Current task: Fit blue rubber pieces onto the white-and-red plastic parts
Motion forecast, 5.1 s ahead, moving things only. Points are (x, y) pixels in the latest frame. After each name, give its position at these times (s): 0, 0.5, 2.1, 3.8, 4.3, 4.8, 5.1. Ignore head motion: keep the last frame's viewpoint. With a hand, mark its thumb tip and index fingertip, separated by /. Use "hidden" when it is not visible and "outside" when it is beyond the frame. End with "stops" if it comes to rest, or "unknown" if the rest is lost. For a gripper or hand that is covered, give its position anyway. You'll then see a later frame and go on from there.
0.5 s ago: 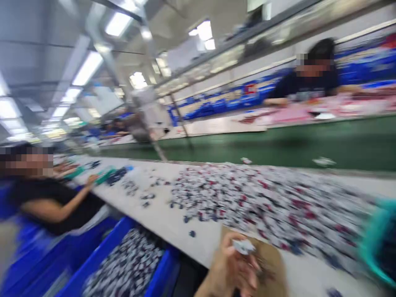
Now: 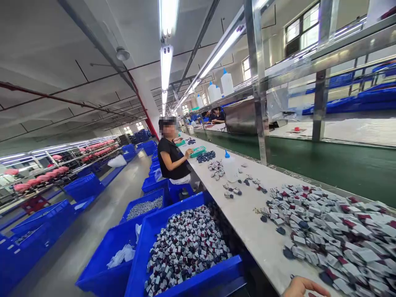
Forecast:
white-and-red plastic part: hidden hidden hidden hidden hidden (325, 278) outside

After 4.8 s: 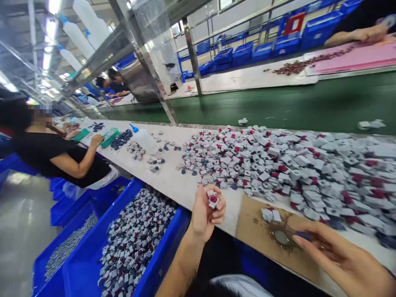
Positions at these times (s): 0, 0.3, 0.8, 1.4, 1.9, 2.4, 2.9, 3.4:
white-and-red plastic part: (213, 199) (226, 201) (225, 210) (228, 211) (240, 215) (233, 212) (237, 224) (246, 234)
blue rubber piece: (303, 236) (304, 235) (288, 235) (282, 236) (278, 224) (273, 222) (251, 226) (260, 238)
left hand: (207, 185)/(220, 192) (227, 201)/(229, 195) (226, 209)/(229, 200) (227, 216)/(229, 209) (234, 211)/(236, 209) (244, 220)/(234, 207) (251, 236)/(241, 219) (255, 248)/(253, 237)
right hand: (296, 242)/(289, 232) (299, 239)/(297, 233) (288, 239)/(291, 241) (283, 238)/(285, 240) (278, 232)/(282, 226) (271, 229)/(276, 223) (254, 233)/(248, 233) (259, 187)/(244, 198)

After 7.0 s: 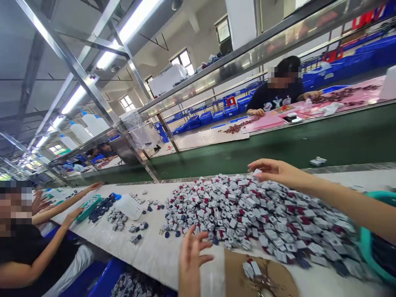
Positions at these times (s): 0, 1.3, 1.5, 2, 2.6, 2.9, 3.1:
white-and-red plastic part: (256, 172) (234, 268) (236, 267) (220, 258) (229, 272) (227, 280) (227, 279)
blue rubber piece: hidden hidden hidden hidden (309, 286) (271, 291) outside
left hand: (193, 241)/(194, 230) (237, 270)/(239, 259) (238, 277)/(236, 261) (221, 264)/(216, 259) (230, 280)/(228, 264) (229, 288)/(228, 274) (227, 286)/(226, 274)
right hand: (254, 175)/(248, 171) (395, 245)/outside unknown

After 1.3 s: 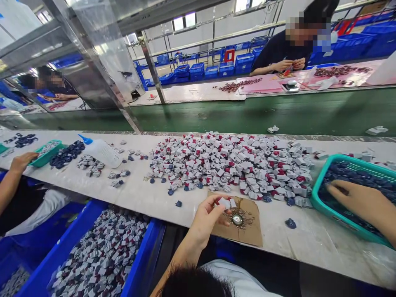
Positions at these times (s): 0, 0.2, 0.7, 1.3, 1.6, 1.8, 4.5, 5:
white-and-red plastic part: (224, 203) (224, 203) (211, 197) (216, 206) (214, 211) (213, 210) hidden hidden
blue rubber piece: hidden hidden hidden (278, 211) (243, 215) (237, 219) hidden hidden
white-and-red plastic part: hidden hidden hidden hidden hidden hidden (190, 121) (176, 199)
left hand: (228, 204)/(228, 197) (226, 209)/(225, 198) (212, 201)/(205, 197) (218, 211)/(215, 201) (217, 216)/(214, 207) (215, 215)/(212, 207) (195, 124)/(193, 122) (177, 198)/(179, 191)

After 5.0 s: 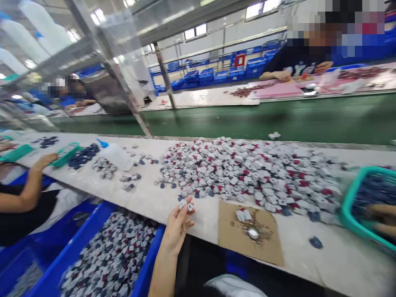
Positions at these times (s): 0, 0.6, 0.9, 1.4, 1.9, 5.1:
white-and-red plastic part: (189, 206) (216, 216) (216, 225) (207, 216) (219, 217) hidden
blue rubber piece: hidden (278, 221) (255, 232) (252, 226) (247, 218) hidden
left hand: (190, 205)/(191, 199) (221, 216)/(221, 209) (219, 223)/(223, 222) (214, 224)/(218, 214) (230, 227)/(226, 215) (197, 151)/(200, 148)

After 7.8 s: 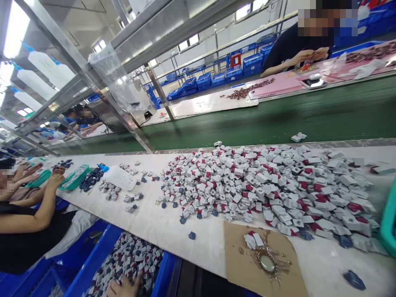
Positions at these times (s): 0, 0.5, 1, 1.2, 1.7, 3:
white-and-red plastic part: (218, 144) (210, 143) (203, 141) (199, 159) (209, 223) (247, 250)
blue rubber piece: hidden hidden hidden (280, 247) (265, 262) (253, 266)

